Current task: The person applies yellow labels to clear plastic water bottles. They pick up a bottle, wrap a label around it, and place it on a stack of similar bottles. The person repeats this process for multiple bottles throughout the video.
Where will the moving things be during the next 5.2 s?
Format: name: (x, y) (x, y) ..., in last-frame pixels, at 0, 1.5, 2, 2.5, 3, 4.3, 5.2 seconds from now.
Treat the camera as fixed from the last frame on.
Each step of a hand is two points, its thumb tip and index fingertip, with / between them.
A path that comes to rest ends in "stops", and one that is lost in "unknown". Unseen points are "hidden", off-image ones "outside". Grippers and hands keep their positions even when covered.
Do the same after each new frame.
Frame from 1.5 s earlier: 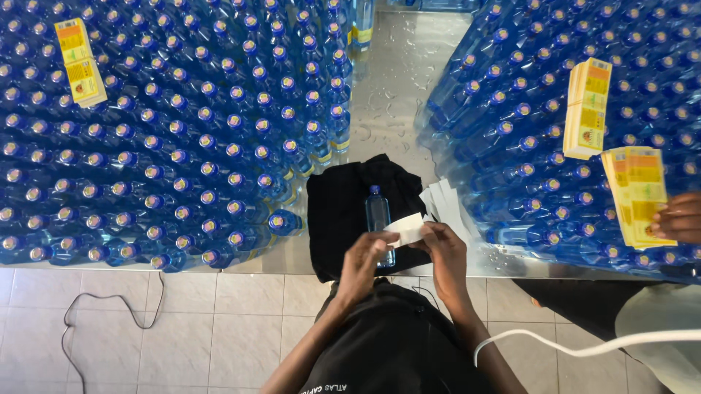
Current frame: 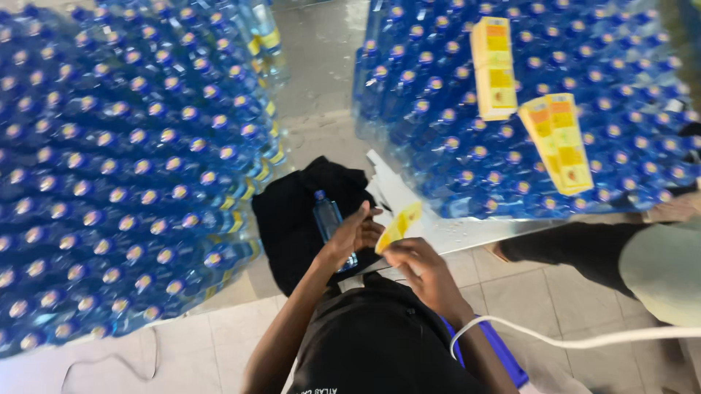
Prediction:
clear blue-capped water bottle: (333, 230) (333, 230) (333, 230) (332, 228) (320, 236) (340, 217) (267, 35)
yellow bottle label: (399, 227) (333, 254) (335, 253) (338, 248) (346, 251) (327, 248) (266, 55)
left hand: (363, 201)/(382, 211) (329, 257)/(326, 264) (329, 256)/(326, 265) (335, 254)/(330, 260) (327, 228)/(312, 220) (354, 250)/(324, 215) (318, 278)/(276, 253)
right hand: (392, 262)/(383, 253) (353, 251)/(359, 250) (353, 251)/(360, 249) (343, 257)/(360, 241) (354, 271)/(372, 224) (325, 247)/(327, 200) (270, 64)/(281, 33)

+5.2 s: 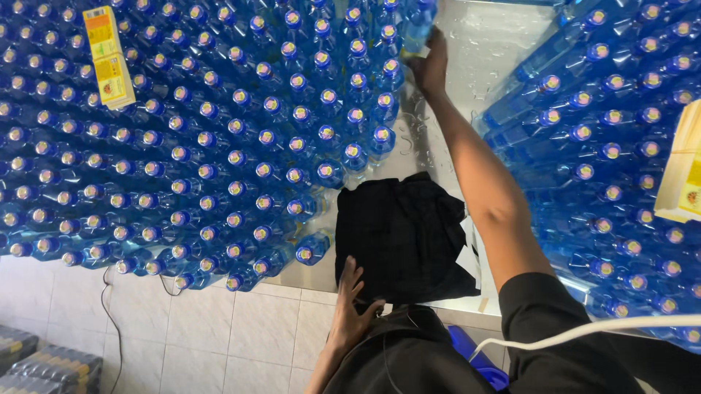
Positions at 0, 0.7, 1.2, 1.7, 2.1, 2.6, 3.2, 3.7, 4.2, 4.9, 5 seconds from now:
clear blue-capped water bottle: hidden hidden hidden hidden hidden (517, 214) (397, 256) (405, 264) stops
yellow bottle label: hidden hidden hidden outside outside outside (467, 261) (434, 257) (428, 269) (436, 283) (436, 284)
left hand: (383, 303)/(350, 262) (543, 346)/(568, 286) (507, 239)/(519, 245) (497, 238)/(487, 264) (537, 234)/(553, 202) (531, 231)/(510, 193) (411, 231)/(391, 223) (403, 237)/(399, 221) (413, 269)/(415, 262) (425, 280)/(425, 267) (426, 278)/(425, 267)
right hand: (404, 60)/(430, 30) (574, 266)/(548, 222) (677, 337)/(683, 317) outside outside outside (508, 294)/(516, 287) (463, 287)/(468, 279) (417, 279)/(432, 260) (427, 284)/(432, 271) (426, 284)/(431, 273)

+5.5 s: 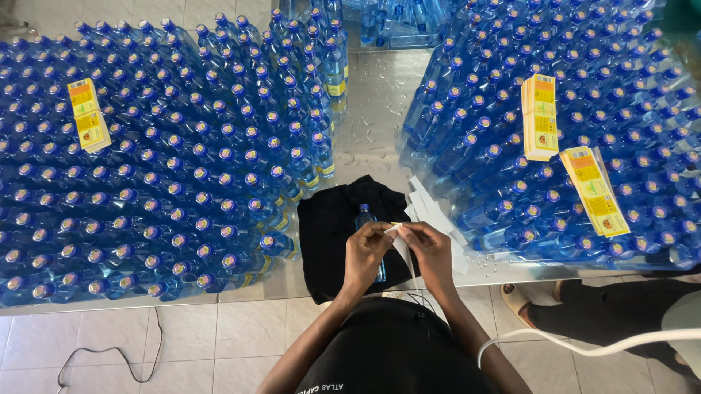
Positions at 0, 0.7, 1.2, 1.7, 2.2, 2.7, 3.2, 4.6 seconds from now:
yellow bottle label: (401, 243) (395, 223) (397, 229) (394, 239) (408, 233) (426, 250) (522, 285) (365, 249)
white label backing strip: hidden hidden hidden hidden hidden (421, 231) (430, 216) (427, 214)
left hand: (394, 234)/(393, 229) (370, 220)/(370, 219) (382, 227)/(379, 224) (396, 238)/(393, 213) (408, 242)/(410, 226) (408, 225)/(417, 231) (415, 193)/(412, 190) (358, 252)/(356, 250)
right hand: (401, 231)/(398, 227) (429, 245)/(425, 243) (415, 233)/(413, 238) (411, 233)/(409, 227) (419, 235)/(415, 228) (435, 244)/(431, 238) (541, 293)/(541, 288) (425, 266)/(422, 247)

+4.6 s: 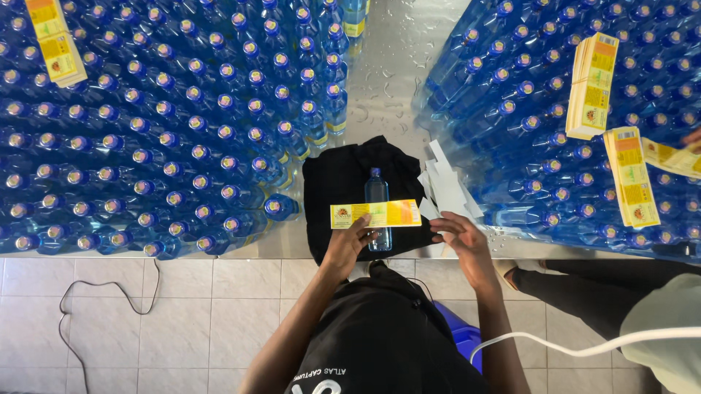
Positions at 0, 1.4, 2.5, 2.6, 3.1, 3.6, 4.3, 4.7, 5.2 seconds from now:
clear blue-capped water bottle: (378, 208) (378, 208) (378, 208) (378, 208) (376, 206) (393, 187) (409, 214) (394, 109) (360, 24)
yellow bottle label: (376, 214) (378, 232) (379, 230) (379, 229) (367, 230) (369, 212) (379, 225) (375, 125) (359, 49)
left hand: (369, 219)/(365, 215) (377, 231)/(366, 239) (377, 229)/(368, 237) (378, 229)/(369, 236) (375, 230)/(366, 236) (370, 241)/(357, 216) (394, 234)/(382, 205) (374, 233)/(338, 190) (367, 233)/(340, 204)
right hand: (439, 239)/(436, 218) (401, 228)/(403, 233) (399, 238)/(407, 223) (385, 239)/(391, 221) (371, 221)/(385, 213) (375, 214)/(385, 191) (386, 239)/(397, 204) (375, 129)/(392, 107) (353, 60)/(376, 26)

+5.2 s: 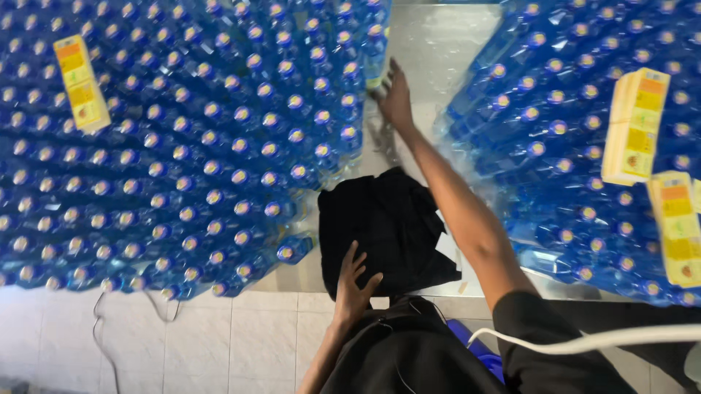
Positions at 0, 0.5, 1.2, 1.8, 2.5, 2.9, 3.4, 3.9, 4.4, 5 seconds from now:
clear blue-capped water bottle: hidden (471, 108) (434, 140) (389, 251) stops
yellow bottle label: hidden (670, 223) (663, 223) (534, 218) (417, 256) (415, 261) (419, 269) (424, 268) (422, 266) (392, 269)
left hand: (379, 275)/(352, 242) (459, 141)/(462, 94) (431, 140)/(400, 116) (401, 233)/(382, 222) (386, 239)/(389, 235) (401, 258)/(405, 252) (412, 260)/(412, 251) (418, 262)/(420, 254) (418, 261)/(422, 252) (394, 253)/(384, 224)
right hand: (368, 92)/(392, 59) (657, 263)/(664, 248) (644, 266)/(656, 264) (557, 260)/(561, 252) (429, 271)/(442, 254) (403, 267)/(415, 247) (415, 271)/(417, 255) (424, 263)/(427, 255) (435, 257)/(436, 257) (437, 270)/(435, 255)

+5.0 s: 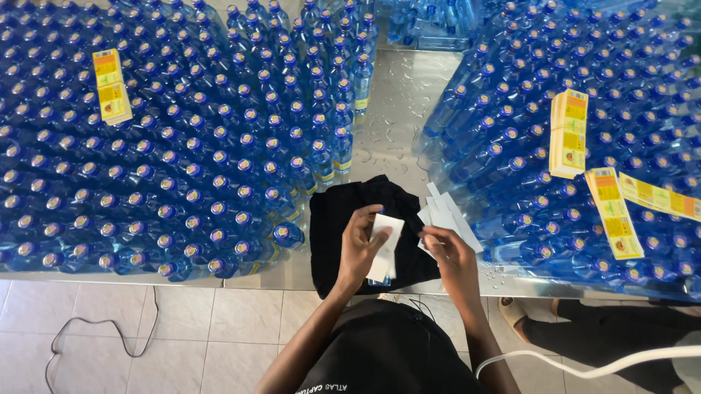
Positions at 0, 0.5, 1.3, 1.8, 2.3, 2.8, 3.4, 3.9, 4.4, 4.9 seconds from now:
yellow bottle label: (384, 247) (404, 239) (431, 247) (515, 261) (404, 238) (372, 252) (380, 268) stops
white label backing strip: hidden hidden (422, 236) (432, 220) (454, 222) stops
left hand: (385, 231)/(377, 207) (378, 239)/(378, 232) (413, 231)/(417, 231) (400, 192)/(400, 191) (371, 249)/(397, 230) (360, 249)/(360, 251) (372, 264)/(363, 269) stops
right hand: (424, 239)/(422, 230) (428, 234)/(423, 234) (430, 241)/(426, 238) (548, 275)/(550, 272) (422, 271)/(411, 268) (426, 256)/(423, 246) (401, 268)/(403, 268) (400, 270)/(402, 271) (399, 270)/(401, 271) (401, 275)/(421, 265)

